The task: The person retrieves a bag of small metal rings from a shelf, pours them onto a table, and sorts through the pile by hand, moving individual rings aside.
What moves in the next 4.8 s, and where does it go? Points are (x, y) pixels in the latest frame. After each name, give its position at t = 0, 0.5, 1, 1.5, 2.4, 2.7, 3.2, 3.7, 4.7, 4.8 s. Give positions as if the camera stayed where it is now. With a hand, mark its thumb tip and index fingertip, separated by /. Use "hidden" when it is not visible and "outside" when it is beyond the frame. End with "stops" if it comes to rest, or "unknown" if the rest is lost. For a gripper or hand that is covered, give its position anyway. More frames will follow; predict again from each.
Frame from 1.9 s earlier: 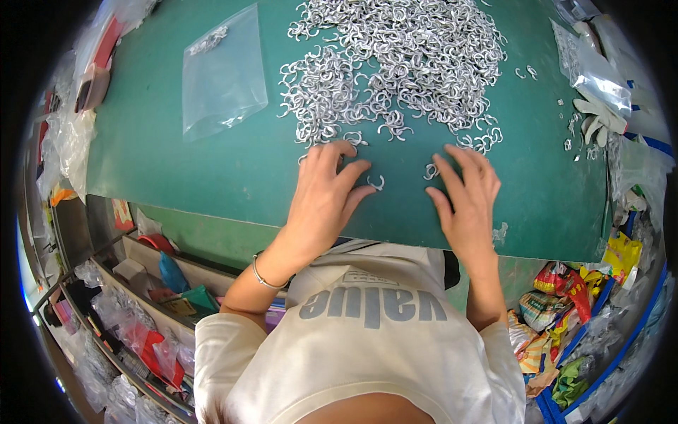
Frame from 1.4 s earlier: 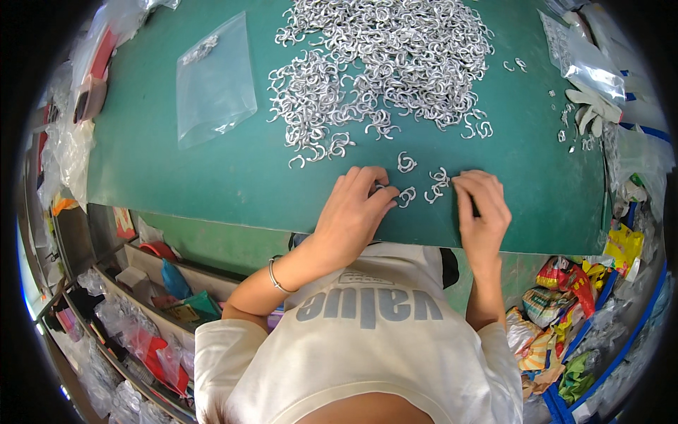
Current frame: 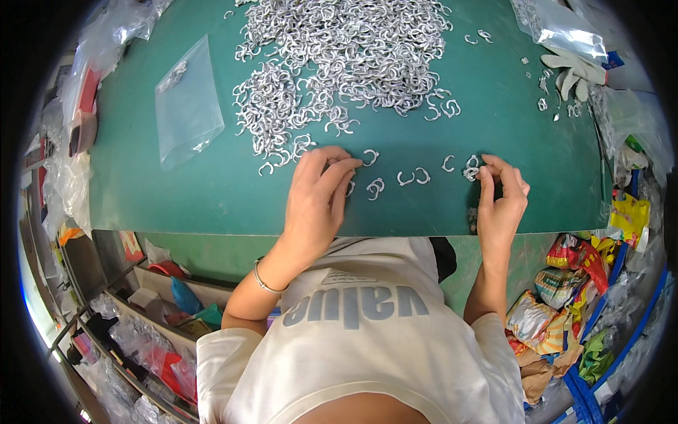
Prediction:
handful of small metal rings: (408, 174) (422, 173) (441, 173) (443, 177) (431, 184) (420, 182) (387, 181) (386, 184) (386, 185) (399, 185)
single C-shaped metal ring: hidden hidden hidden hidden hidden hidden hidden hidden (405, 170) (430, 161)
left hand: (348, 176)/(356, 163) (410, 188)/(423, 167) (422, 183)/(433, 157) (433, 183)/(444, 162) (417, 199)/(422, 162) (363, 191)/(355, 151) (346, 209)/(339, 178) (335, 197)/(345, 174) (347, 201)/(354, 186) (345, 199)/(352, 185)
right hand: (483, 170)/(485, 161) (482, 182)/(489, 173) (506, 184)/(512, 180) (498, 188)/(502, 185) (476, 194)/(481, 175) (477, 191)/(484, 171) (419, 213)/(426, 165) (422, 187)/(421, 146) (421, 176)/(426, 170) (440, 167)/(444, 162)

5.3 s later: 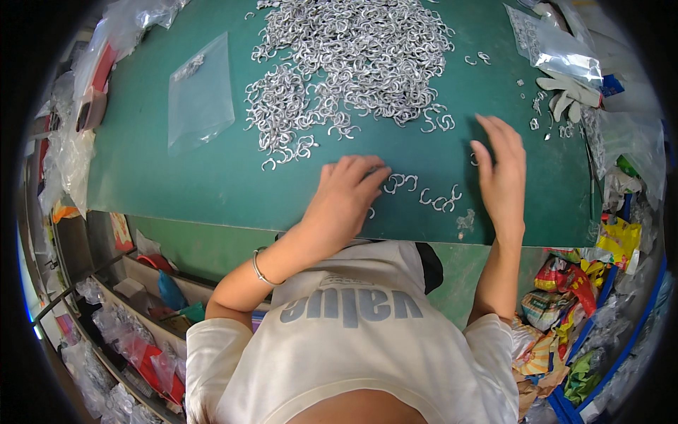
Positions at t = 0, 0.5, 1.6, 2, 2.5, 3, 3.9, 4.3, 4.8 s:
large pile of small metal rings: (355, 61) (355, 61) (355, 61) (355, 61) (344, 41) (343, 43) (349, 40) stops
handful of small metal rings: (415, 193) (426, 196) (426, 194) (390, 189) stops
left hand: (372, 193)/(389, 170) (389, 178)/(422, 150) (380, 216)/(412, 191) (299, 151)/(310, 121) (265, 109)/(274, 88) (302, 162)/(309, 130) (379, 151)/(400, 109) (331, 131)/(331, 115) (300, 93)/(301, 74)
right hand: (474, 144)/(478, 122) (440, 164)/(439, 129) (443, 212)/(442, 172) (355, 162)/(345, 111) (354, 137)/(342, 102) (397, 148)/(384, 137) (404, 137)/(404, 103) (446, 111)/(447, 103) (429, 138)/(429, 99)

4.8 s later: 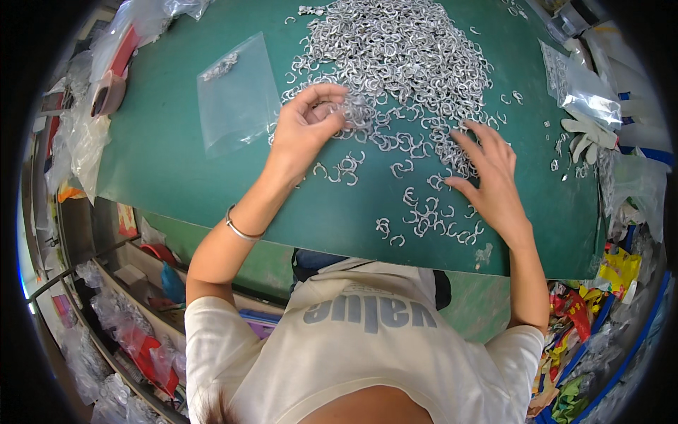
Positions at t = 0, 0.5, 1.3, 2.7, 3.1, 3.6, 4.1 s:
handful of small metal rings: (429, 220) (429, 220) (429, 220) (420, 225) (414, 229) (406, 254) (387, 272)
left hand: (342, 114)/(344, 94) (347, 103)/(357, 81) (354, 105)/(385, 86) (418, 238)/(445, 255) (406, 234)/(436, 250) (400, 227)/(436, 241) (393, 227)/(424, 244)
right hand: (459, 171)/(465, 135) (516, 132)/(506, 117) (495, 193)/(493, 174) (427, 280)/(436, 242) (429, 255)/(434, 219) (424, 271)/(426, 238) (399, 246)/(399, 201)

